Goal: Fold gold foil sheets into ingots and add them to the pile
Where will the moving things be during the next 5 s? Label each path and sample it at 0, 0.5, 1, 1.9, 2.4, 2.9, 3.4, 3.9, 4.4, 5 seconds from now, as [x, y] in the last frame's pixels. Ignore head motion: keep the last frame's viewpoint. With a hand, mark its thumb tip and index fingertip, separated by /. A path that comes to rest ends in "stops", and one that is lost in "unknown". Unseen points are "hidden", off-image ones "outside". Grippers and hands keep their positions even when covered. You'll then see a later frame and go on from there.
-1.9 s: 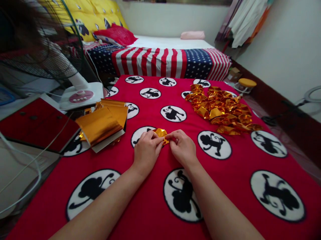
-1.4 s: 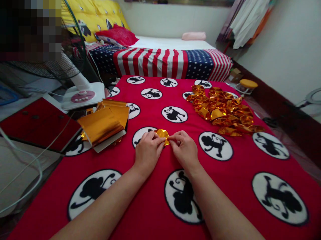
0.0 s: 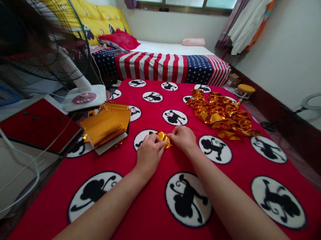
left hand: [165, 145]/[167, 145] [166, 146]/[167, 145] [165, 146]/[167, 145] [164, 146]/[166, 144] [151, 137]/[157, 135] [153, 146]/[161, 144] [157, 148]/[162, 146] [157, 145]/[161, 144] [157, 142]/[160, 142] [158, 137]/[158, 137]
right hand: [169, 135]/[173, 138] [169, 137]/[173, 140] [170, 142]/[175, 142] [169, 146]/[167, 143] [170, 147]/[167, 144] [171, 148]/[167, 148] [171, 149]/[167, 148] [170, 148]/[167, 146] [171, 143]/[168, 144] [171, 140]/[169, 141]

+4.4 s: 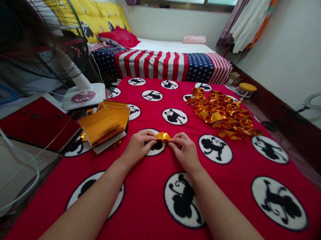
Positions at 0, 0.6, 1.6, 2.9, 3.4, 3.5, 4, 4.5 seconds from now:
left hand: [156, 141]/[159, 141] [157, 135]/[157, 136] [158, 136]/[155, 135] [159, 135]/[160, 135] [162, 138]/[161, 133] [160, 136]/[160, 132] [157, 135]/[159, 135] [160, 137]/[160, 144]
right hand: [170, 142]/[167, 143] [170, 139]/[169, 139] [168, 138]/[171, 138] [165, 136]/[166, 137] [167, 135]/[167, 136] [167, 135]/[167, 136] [166, 136]/[164, 137] [162, 140]/[161, 139]

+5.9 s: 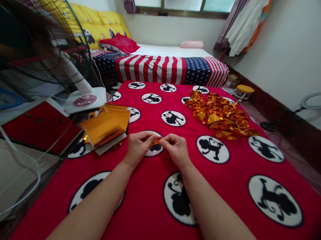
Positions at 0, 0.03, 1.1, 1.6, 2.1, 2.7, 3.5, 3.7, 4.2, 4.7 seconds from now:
small folded gold foil sheet: [156, 141] [157, 141] [158, 141] [157, 135] [158, 134] [156, 135] [160, 133] stops
left hand: [158, 136]/[159, 137] [158, 136]/[158, 137] [160, 135]/[159, 136] [166, 143]/[163, 138] [160, 136]/[158, 139] [161, 138]/[159, 142] [160, 137]/[158, 142] [160, 136]/[158, 142] [157, 132]/[158, 145] [158, 133]/[157, 146]
right hand: [159, 141]/[162, 144] [159, 141]/[161, 144] [162, 136]/[161, 141] [166, 133]/[165, 136] [166, 132]/[165, 136] [163, 134]/[164, 136] [161, 136]/[163, 143] [161, 136]/[163, 143] [163, 135]/[164, 143] [165, 134]/[166, 144]

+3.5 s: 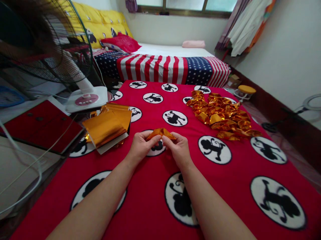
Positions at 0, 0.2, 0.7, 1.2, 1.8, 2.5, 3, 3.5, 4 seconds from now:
left hand: [162, 136]/[159, 142] [162, 136]/[160, 142] [159, 132]/[160, 145] [159, 133]/[159, 146] [159, 131]/[161, 135] [159, 131]/[159, 131] [163, 137]/[159, 128] stops
right hand: [163, 136]/[165, 143] [163, 136]/[165, 143] [165, 135]/[166, 143] [167, 134]/[168, 144] [167, 133]/[164, 130] stops

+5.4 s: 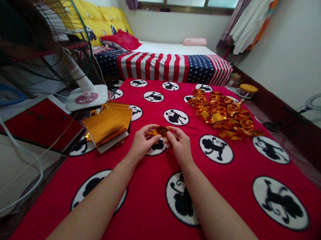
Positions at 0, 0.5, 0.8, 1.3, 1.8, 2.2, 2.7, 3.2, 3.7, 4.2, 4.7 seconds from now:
left hand: [163, 136]/[159, 127] [162, 135]/[158, 127] [162, 136]/[158, 127] [163, 136]/[159, 127] [163, 136]/[159, 127] [164, 137]/[160, 127] [163, 136]/[159, 127] [162, 136]/[159, 126] [162, 134]/[159, 132] [161, 134]/[160, 130] [163, 138]/[164, 132]

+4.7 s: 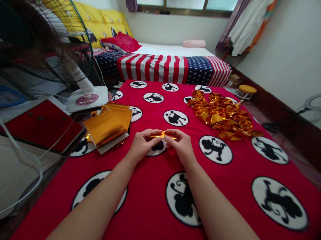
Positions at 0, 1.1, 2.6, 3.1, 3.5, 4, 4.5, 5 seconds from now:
small folded gold foil sheet: [162, 135] [164, 137] [162, 135] [160, 140] [162, 147] stops
left hand: [163, 138]/[164, 133] [158, 138]/[165, 134] [153, 136]/[153, 137] [150, 138]/[149, 142] [152, 145]/[151, 152] [154, 148]/[152, 155] stops
right hand: [164, 136]/[166, 133] [165, 138]/[165, 135] [172, 137]/[168, 133] [170, 140]/[171, 146] [174, 147]/[173, 153] [173, 148]/[172, 154] [173, 150]/[174, 158] [173, 149]/[174, 156]

